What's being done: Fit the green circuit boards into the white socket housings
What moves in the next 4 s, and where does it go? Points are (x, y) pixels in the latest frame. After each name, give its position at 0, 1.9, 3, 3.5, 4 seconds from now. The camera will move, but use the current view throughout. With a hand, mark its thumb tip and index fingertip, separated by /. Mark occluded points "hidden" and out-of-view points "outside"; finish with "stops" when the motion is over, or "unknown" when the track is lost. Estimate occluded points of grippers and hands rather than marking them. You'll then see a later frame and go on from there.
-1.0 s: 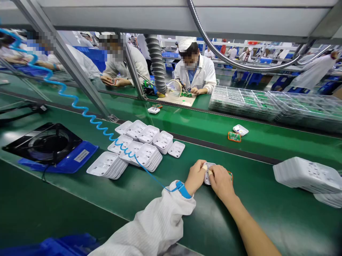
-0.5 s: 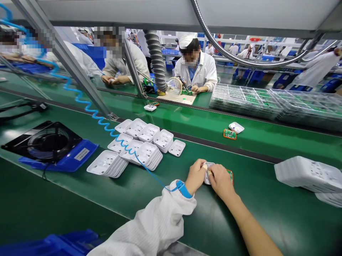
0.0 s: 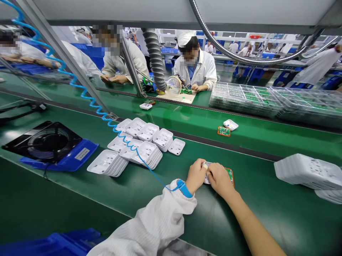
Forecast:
white socket housing: (209, 173) (222, 119) stops
white socket housing: (176, 146) (175, 146) (190, 151) stops
left hand: (205, 165)/(207, 164) (186, 153)/(187, 147) (208, 171)/(212, 162) (210, 177)/(215, 170) (210, 177)/(215, 170)
right hand: (208, 172)/(208, 175) (234, 134)/(240, 130) (213, 162)/(210, 159) stops

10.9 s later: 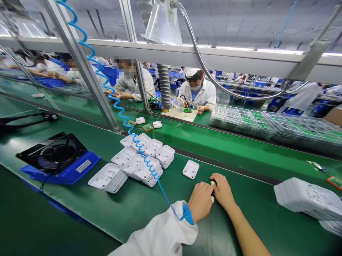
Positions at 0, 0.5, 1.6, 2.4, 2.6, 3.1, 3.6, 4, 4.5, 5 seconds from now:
left hand: (211, 199)/(215, 192) (211, 198)/(215, 191) (219, 207)/(217, 187) (221, 202)/(219, 184) unknown
right hand: (216, 184)/(210, 179) (216, 185)/(210, 179) (224, 178)/(230, 169) (224, 178)/(228, 169) (229, 176)/(233, 166) (225, 179)/(225, 170) (225, 179)/(225, 170) unknown

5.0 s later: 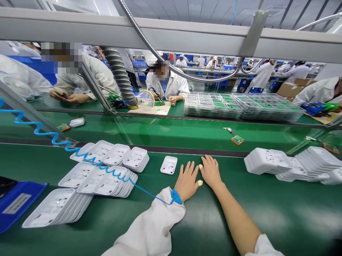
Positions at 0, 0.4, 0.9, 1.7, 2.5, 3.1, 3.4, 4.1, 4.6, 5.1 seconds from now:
white socket housing: (169, 165) (169, 165) (169, 165) (169, 165) (169, 165) (169, 165) (169, 165) (170, 165) (189, 174) (188, 180)
green circuit board in orange frame: (237, 140) (234, 138) (222, 139) (199, 193) (195, 192) (195, 192) (195, 193) (193, 192) (197, 190) (201, 194)
right hand: (202, 165)/(202, 157) (222, 141)/(225, 136) (219, 138)/(228, 138) (201, 161)/(199, 160) (202, 171)/(200, 173) (200, 173)/(199, 177) (198, 176)/(197, 180) (194, 170)/(198, 169) (195, 171)/(191, 167) (193, 172)/(190, 171)

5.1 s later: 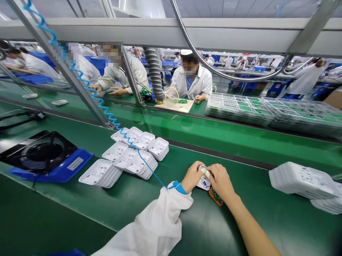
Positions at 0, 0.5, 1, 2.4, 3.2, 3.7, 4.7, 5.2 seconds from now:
white socket housing: (204, 178) (203, 176) (206, 176) (204, 176) (206, 167) (224, 135) stops
green circuit board in orange frame: (216, 196) (221, 187) (225, 180) hidden (223, 186) (211, 137) stops
white socket housing: (159, 146) (159, 146) (159, 146) (159, 146) (159, 146) (159, 146) (165, 141) (189, 159)
left hand: (203, 171)/(205, 167) (200, 168)/(202, 167) (203, 168)/(206, 168) (203, 170)/(208, 166) (199, 164)/(201, 161) (199, 168)/(202, 165) (167, 151)/(164, 137) (202, 171)/(200, 157)
right hand: (210, 172)/(207, 170) (208, 174)/(206, 172) (210, 175)/(208, 176) (209, 178)/(214, 174) (214, 169)/(215, 165) (211, 165)/(210, 159) (211, 166)/(208, 163) (211, 167)/(207, 162)

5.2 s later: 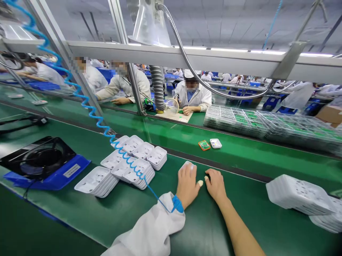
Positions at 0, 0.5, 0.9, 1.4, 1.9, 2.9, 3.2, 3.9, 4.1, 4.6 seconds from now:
left hand: (200, 181)/(198, 167) (217, 189)/(220, 177) (214, 191)/(219, 178) stops

